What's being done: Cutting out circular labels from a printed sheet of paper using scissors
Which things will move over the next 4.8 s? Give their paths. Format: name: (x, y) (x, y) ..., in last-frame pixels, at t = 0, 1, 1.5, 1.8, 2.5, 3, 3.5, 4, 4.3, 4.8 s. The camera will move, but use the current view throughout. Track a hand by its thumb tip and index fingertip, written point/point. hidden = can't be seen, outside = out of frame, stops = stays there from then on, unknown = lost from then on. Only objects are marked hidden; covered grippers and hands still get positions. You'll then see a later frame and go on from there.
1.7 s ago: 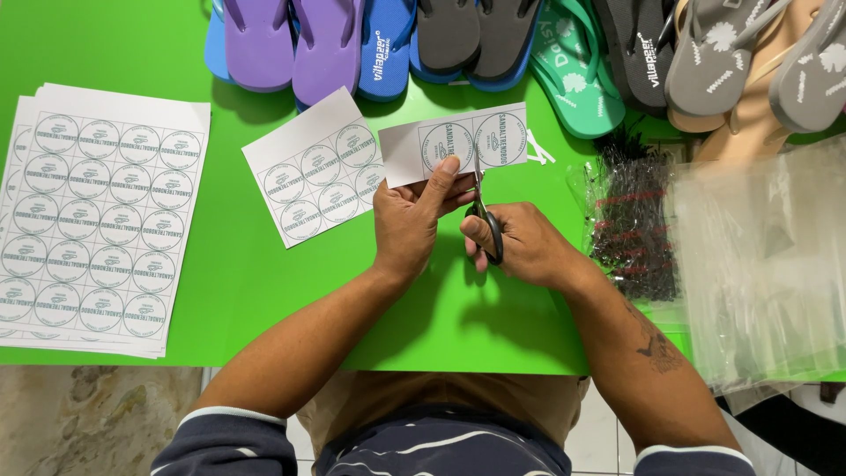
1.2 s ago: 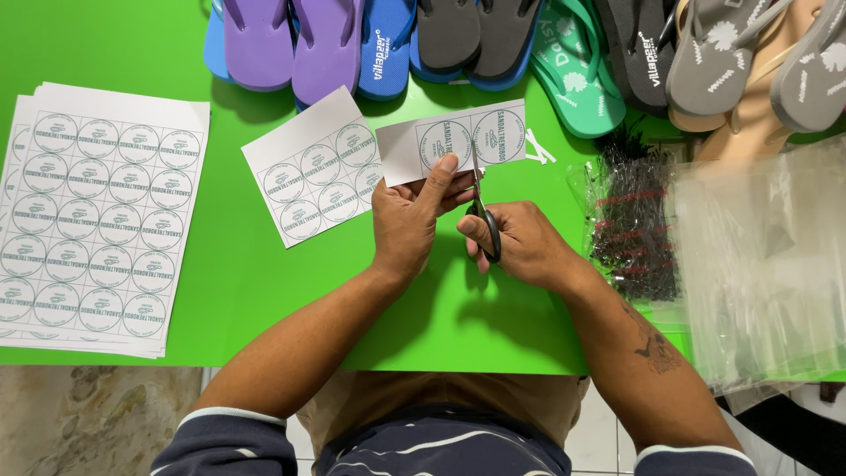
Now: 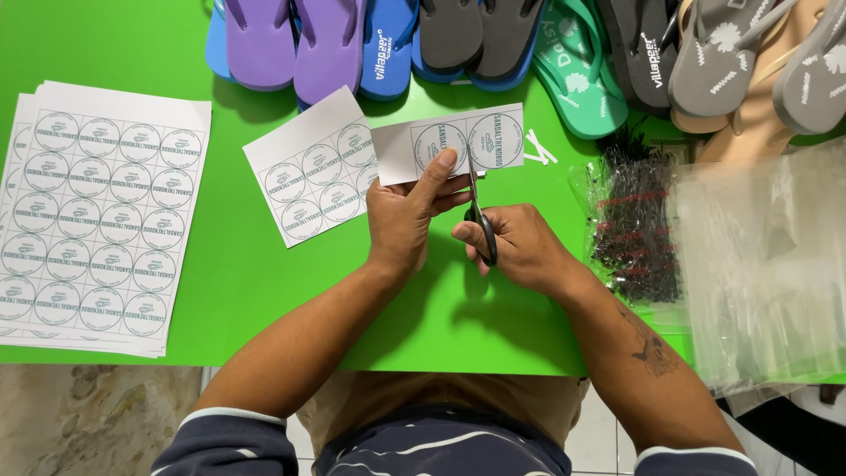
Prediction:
paper strip with round labels: (447, 143) (457, 153) (455, 152) (455, 151) (454, 151) (452, 155) (458, 166) stops
left hand: (456, 154)/(450, 152) (462, 163)/(458, 163) (462, 162)/(458, 162) (462, 162)/(458, 162) (461, 163)/(455, 164) (462, 160)/(451, 156) (467, 167)/(453, 156) (468, 166)/(454, 158) stops

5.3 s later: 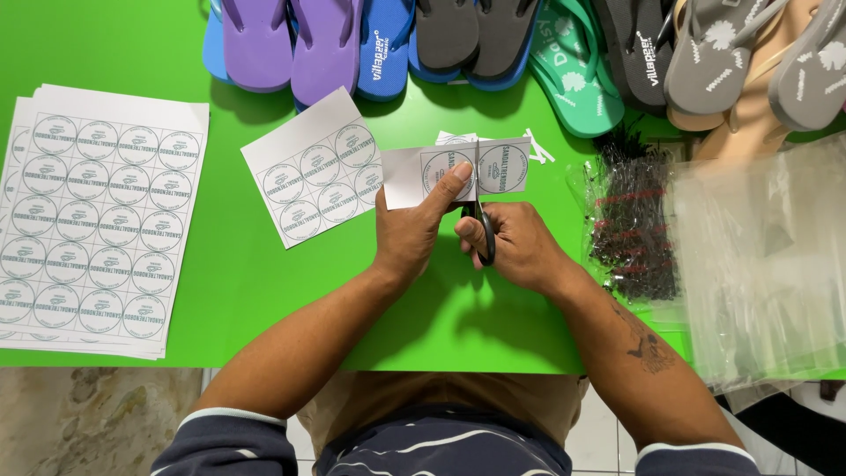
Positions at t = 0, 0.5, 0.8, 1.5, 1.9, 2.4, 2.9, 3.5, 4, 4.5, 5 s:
black-handled scissors: (480, 212) (479, 210) (479, 209) (478, 207) (482, 208) (482, 207) (481, 206) (459, 228) (541, 155) (541, 144) (530, 148)
paper strip with round labels: (455, 172) (455, 171) (454, 172) (452, 171) (458, 178) (458, 179) (457, 178) (389, 134) (416, 162) (334, 180) (334, 180)
single square label with round logo: hidden hidden hidden hidden hidden hidden hidden (443, 126) (489, 173) (496, 155) (475, 168)
left hand: (468, 167)/(450, 155) (469, 166)/(452, 156) (469, 166)/(454, 157) (468, 164)/(453, 154) (475, 175)/(458, 163) (478, 176)/(464, 168) (478, 175)/(464, 167) (415, 136)/(398, 122) (465, 163)/(454, 158) (319, 138)/(388, 141) (475, 174)/(461, 183)
right hand: (455, 216)/(465, 251) (454, 217)/(466, 252) (453, 216)/(467, 252) (452, 216)/(468, 252) (456, 214)/(468, 252) (456, 215)/(468, 252) (454, 213)/(468, 252) (449, 250)/(475, 265) (502, 165)/(544, 139) (507, 165)/(538, 149) (495, 171)/(526, 153)

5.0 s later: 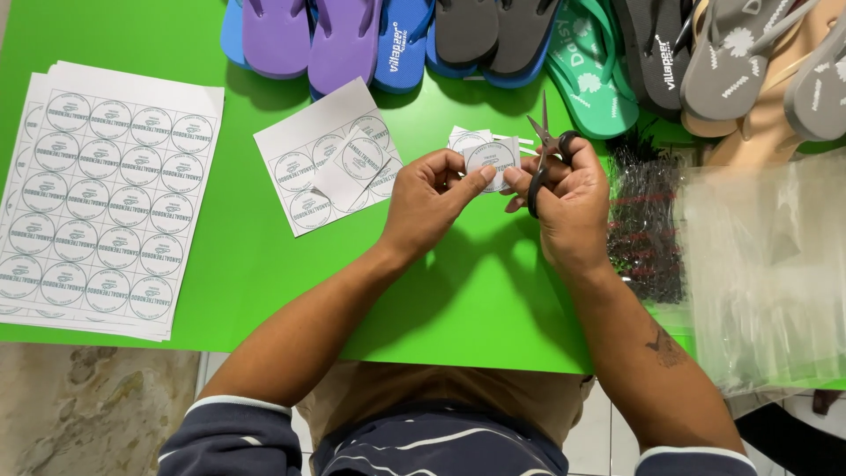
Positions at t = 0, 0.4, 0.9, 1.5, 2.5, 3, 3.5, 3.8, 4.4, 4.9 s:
black-handled scissors: (547, 147) (555, 149) (513, 185) (492, 204) (491, 201) (490, 199) (489, 198) (489, 197) (488, 197) (483, 203)
single square label with round logo: (490, 164) (495, 160) (459, 131) (465, 139) (466, 139) (464, 139) (463, 138) (462, 136) (462, 136) (454, 142)
left hand: (491, 170)/(475, 179) (497, 175)/(486, 177) (469, 141)/(457, 154) (473, 146)/(457, 161) (474, 150)/(459, 163) (473, 149)/(458, 162) (473, 145)/(457, 161) (473, 146)/(457, 159) (471, 145)/(457, 158) (467, 131)/(457, 143)
right hand: (511, 168)/(542, 152) (513, 169)/(545, 153) (502, 183)/(480, 215) (477, 209)/(475, 248) (478, 206)/(479, 251) (475, 206)/(480, 253) (474, 207)/(480, 254) (476, 207)/(484, 255) (475, 207)/(481, 257) (465, 216)/(476, 257)

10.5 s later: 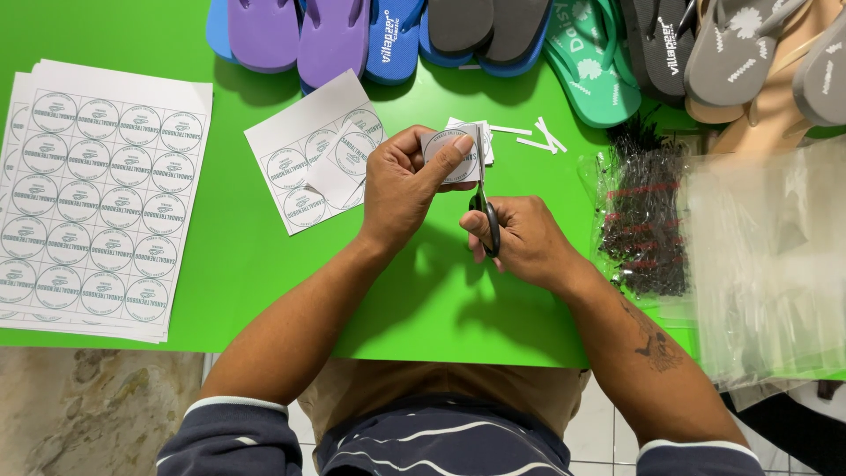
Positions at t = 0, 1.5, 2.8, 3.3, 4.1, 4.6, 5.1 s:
black-handled scissors: (481, 197) (481, 195) (483, 193) (497, 177) (577, 139) (599, 141) (592, 154)
single square label with round logo: (452, 155) (450, 155) (454, 158) (457, 165) (460, 168) (477, 163) (490, 152)
left hand: (466, 141)/(455, 151) (465, 142)/(454, 151) (469, 144)/(458, 153) (478, 143)/(473, 144) (469, 152)/(466, 154) (475, 149)/(476, 153) (481, 157)/(476, 159)
right hand: (461, 210)/(475, 247) (459, 206)/(476, 248) (463, 206)/(478, 247) (470, 187)/(482, 236) (534, 139)/(512, 143) (545, 131)/(540, 129) (510, 155)/(552, 133)

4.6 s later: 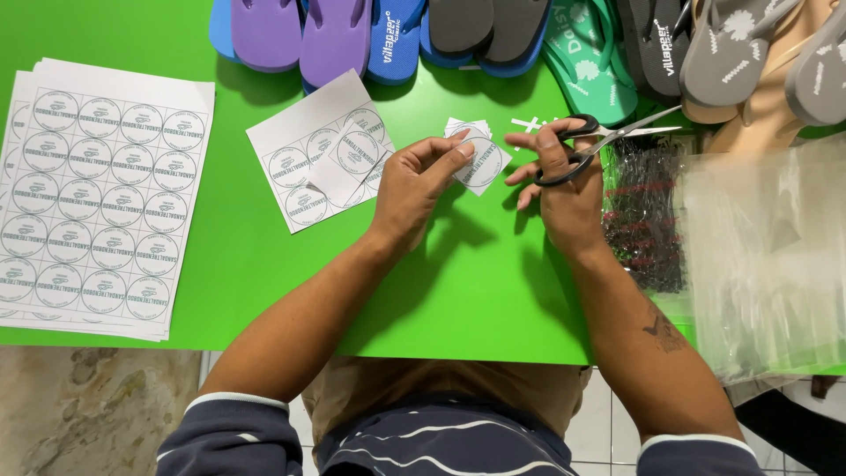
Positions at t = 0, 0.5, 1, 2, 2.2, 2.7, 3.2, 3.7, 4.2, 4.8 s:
black-handled scissors: (598, 140) (590, 153) (586, 149) (540, 146) (540, 145) (513, 152) (523, 146) (535, 140) (527, 151) (526, 150)
single square label with round logo: (478, 161) (491, 151) (496, 142) (469, 145) (468, 144) (467, 151) stops
left hand: (477, 148)/(477, 152) (482, 156)/(477, 158) (483, 162)/(476, 164) (472, 171)/(463, 98) (470, 163)/(461, 99) (470, 173)/(478, 111) (467, 182)/(474, 107) (431, 177)/(437, 112) (425, 162)/(447, 95) (428, 150)/(442, 92)
right hand: (545, 130)/(540, 129) (511, 154)/(551, 132) (511, 149)/(548, 132) (493, 157)/(521, 131) (495, 159)/(525, 130) (482, 185)/(526, 130) (490, 161)/(526, 131) (500, 169)/(521, 148) (506, 183)/(522, 152) (507, 182)/(523, 156)

